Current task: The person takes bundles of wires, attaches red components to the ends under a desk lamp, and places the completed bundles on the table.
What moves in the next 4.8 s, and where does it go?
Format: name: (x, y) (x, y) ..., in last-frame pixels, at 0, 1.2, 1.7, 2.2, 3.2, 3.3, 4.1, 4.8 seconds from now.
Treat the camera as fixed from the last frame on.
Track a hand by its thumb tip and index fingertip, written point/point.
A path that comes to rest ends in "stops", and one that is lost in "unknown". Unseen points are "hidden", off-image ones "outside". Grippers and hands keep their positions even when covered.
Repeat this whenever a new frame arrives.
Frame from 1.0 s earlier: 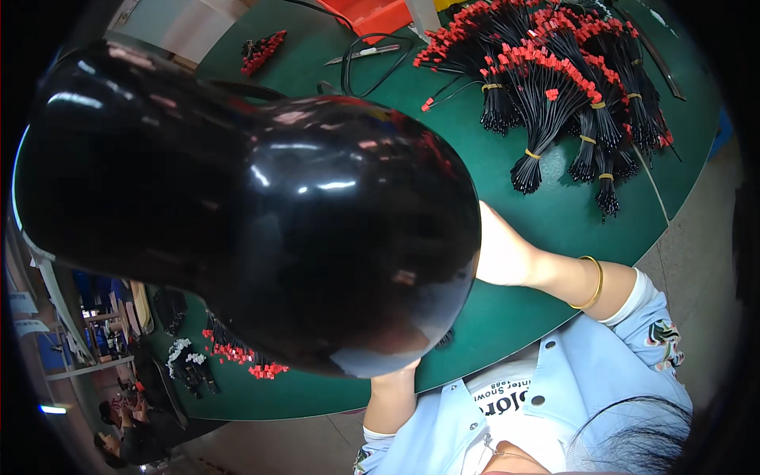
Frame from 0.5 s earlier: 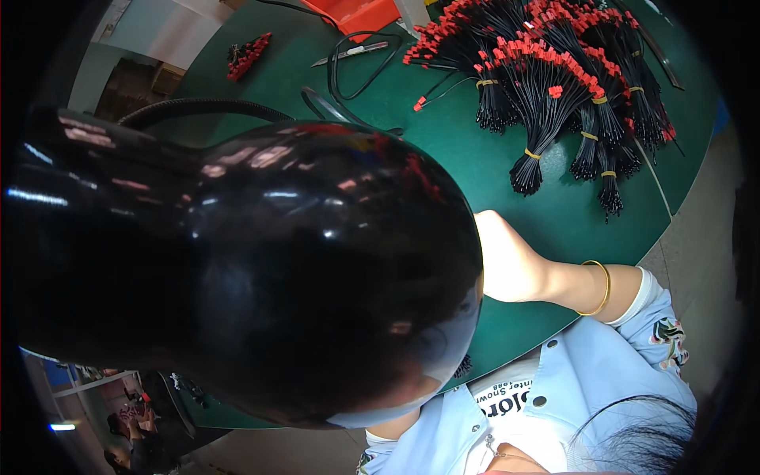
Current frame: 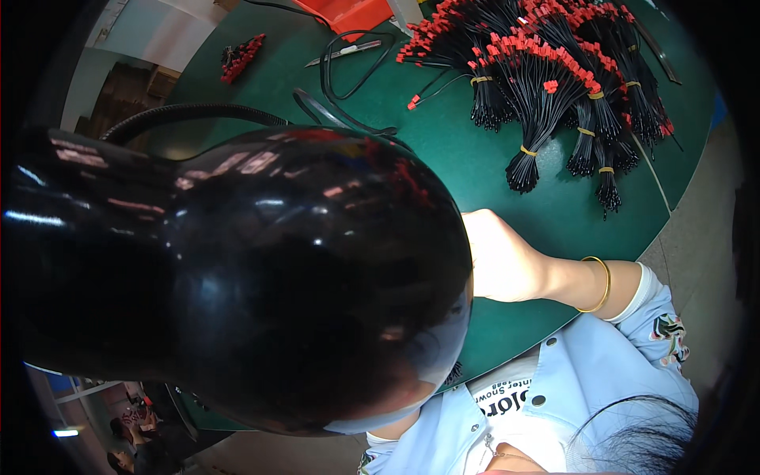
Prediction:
left hand: (414, 316)/(428, 309) (408, 313)/(404, 292) (403, 313)/(399, 278) (409, 313)/(389, 276) (413, 308)/(394, 278) (412, 310)/(394, 282) (414, 311)/(397, 292) (417, 305)/(410, 287)
right hand: (431, 303)/(401, 258) (424, 292)/(410, 259) (427, 302)/(412, 266) (424, 289)/(422, 265) (426, 296)/(416, 267) (426, 296)/(418, 267) (430, 296)/(425, 271) (427, 292)/(414, 264)

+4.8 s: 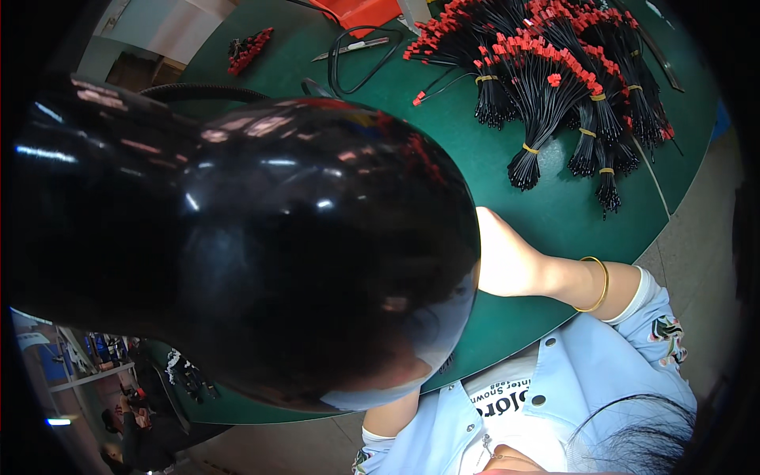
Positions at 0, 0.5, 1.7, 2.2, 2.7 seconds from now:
black wire bundle with red connectors: hidden (436, 353) (438, 325) (434, 322) (446, 289)
left hand: (418, 298)/(411, 280) (409, 290)/(404, 279) (402, 298)/(375, 276) (394, 292)/(380, 285) (406, 280)/(400, 276)
right hand: (429, 281)/(418, 254) (426, 259)/(407, 243) (422, 292)/(407, 273) (427, 301)/(404, 257) (428, 269)/(415, 251)

